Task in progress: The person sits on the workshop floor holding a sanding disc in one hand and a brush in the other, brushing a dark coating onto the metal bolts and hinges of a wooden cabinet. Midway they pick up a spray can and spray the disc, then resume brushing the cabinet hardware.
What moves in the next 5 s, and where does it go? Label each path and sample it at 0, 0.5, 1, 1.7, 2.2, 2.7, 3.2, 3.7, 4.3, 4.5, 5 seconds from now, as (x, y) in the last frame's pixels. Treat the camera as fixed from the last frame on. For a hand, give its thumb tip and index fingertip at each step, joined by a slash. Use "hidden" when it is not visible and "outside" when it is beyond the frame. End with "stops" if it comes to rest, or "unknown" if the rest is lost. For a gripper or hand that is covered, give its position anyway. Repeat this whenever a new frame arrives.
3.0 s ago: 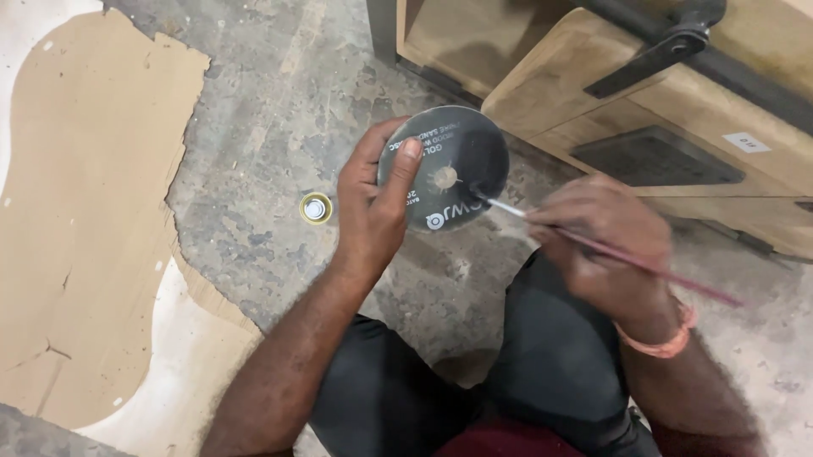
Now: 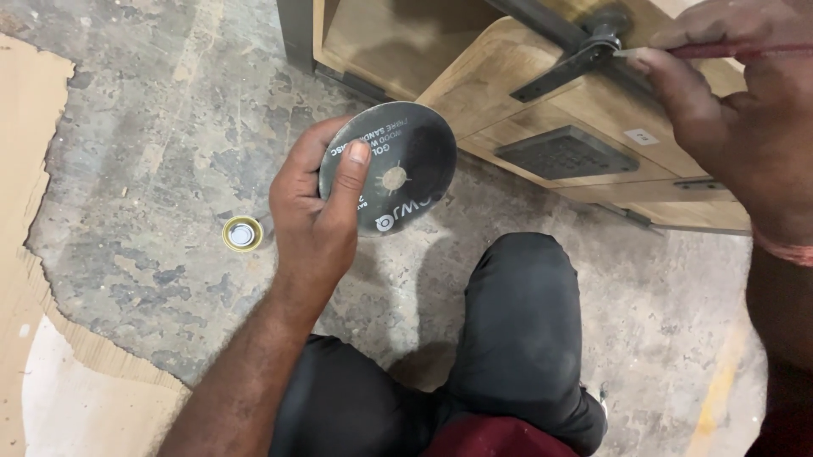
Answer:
black sanding disc: (389, 169) (391, 169) (397, 171) (381, 181) stops
thin red-handled paintbrush: (724, 52) (731, 52) (735, 84) (618, 185) (610, 177) stops
left hand: (361, 149)/(367, 128) (363, 148)/(370, 127) (368, 150)/(375, 128) (349, 161)/(348, 140) (346, 164)/(346, 144) (348, 166)/(348, 145) stops
right hand: (665, 75)/(677, 63) (659, 72)/(682, 61) (653, 83)/(685, 70) (595, 142)/(632, 168) (587, 132)/(621, 157) (593, 135)/(625, 161) stops

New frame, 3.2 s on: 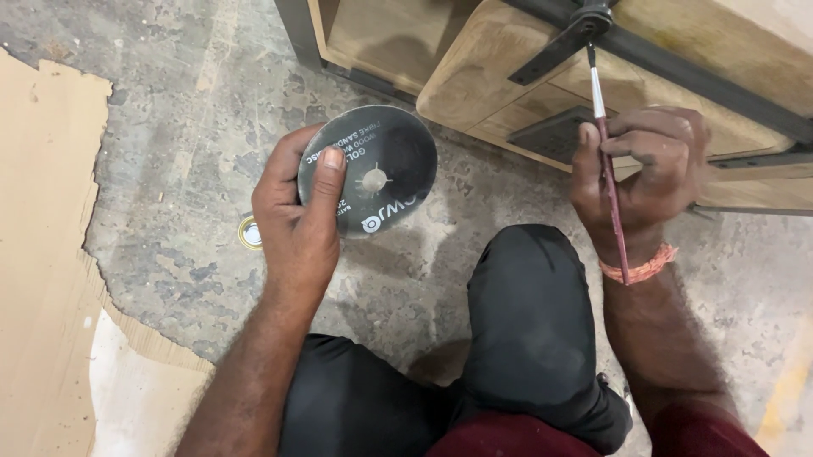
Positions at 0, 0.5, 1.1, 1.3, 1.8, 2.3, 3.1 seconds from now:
right hand: (583, 117)/(615, 144) (585, 121)/(619, 144) (587, 120)/(619, 141) (580, 119)/(615, 139) (586, 120)/(618, 142) (582, 108)/(620, 127) (587, 99)/(618, 123)

